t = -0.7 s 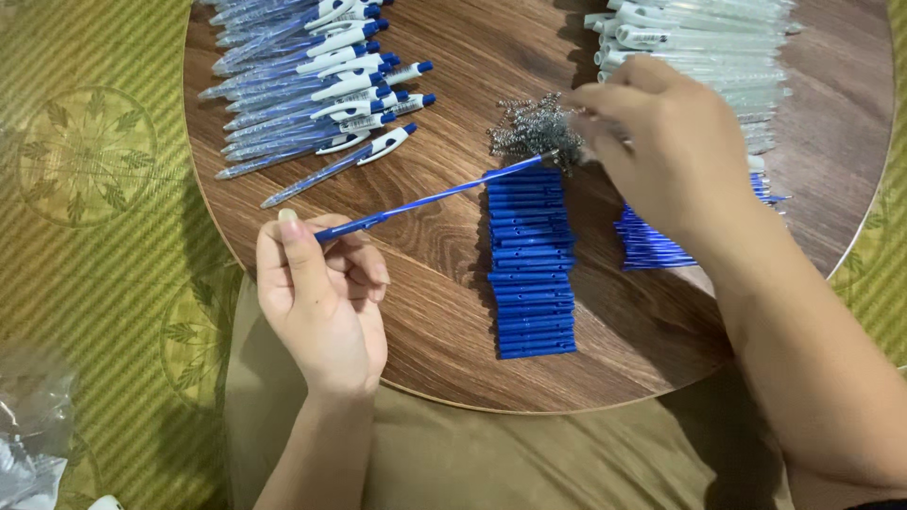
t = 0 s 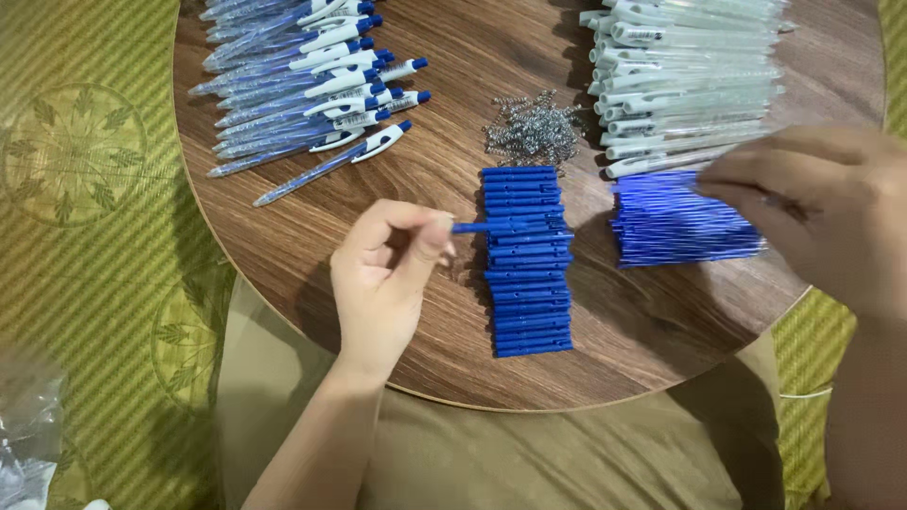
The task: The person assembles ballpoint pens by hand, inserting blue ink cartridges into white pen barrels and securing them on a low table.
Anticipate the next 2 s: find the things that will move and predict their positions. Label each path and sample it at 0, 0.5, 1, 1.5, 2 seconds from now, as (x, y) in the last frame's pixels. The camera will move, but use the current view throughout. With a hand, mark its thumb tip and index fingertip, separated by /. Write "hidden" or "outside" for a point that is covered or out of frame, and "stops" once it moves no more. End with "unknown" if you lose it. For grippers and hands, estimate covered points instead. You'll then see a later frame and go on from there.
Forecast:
assembled pen with white clip and blue button: (335, 163) (335, 163) (335, 163) (335, 163) (529, 241)
left hand: (444, 227)/(445, 228) (485, 262)/(476, 257) (470, 256)/(471, 247) (331, 201)/(297, 174) (438, 280)/(427, 271)
right hand: (697, 185)/(699, 178) (781, 166)/(759, 164) (759, 53)/(782, 34) (757, 46)/(781, 20) (568, 290)/(551, 232)

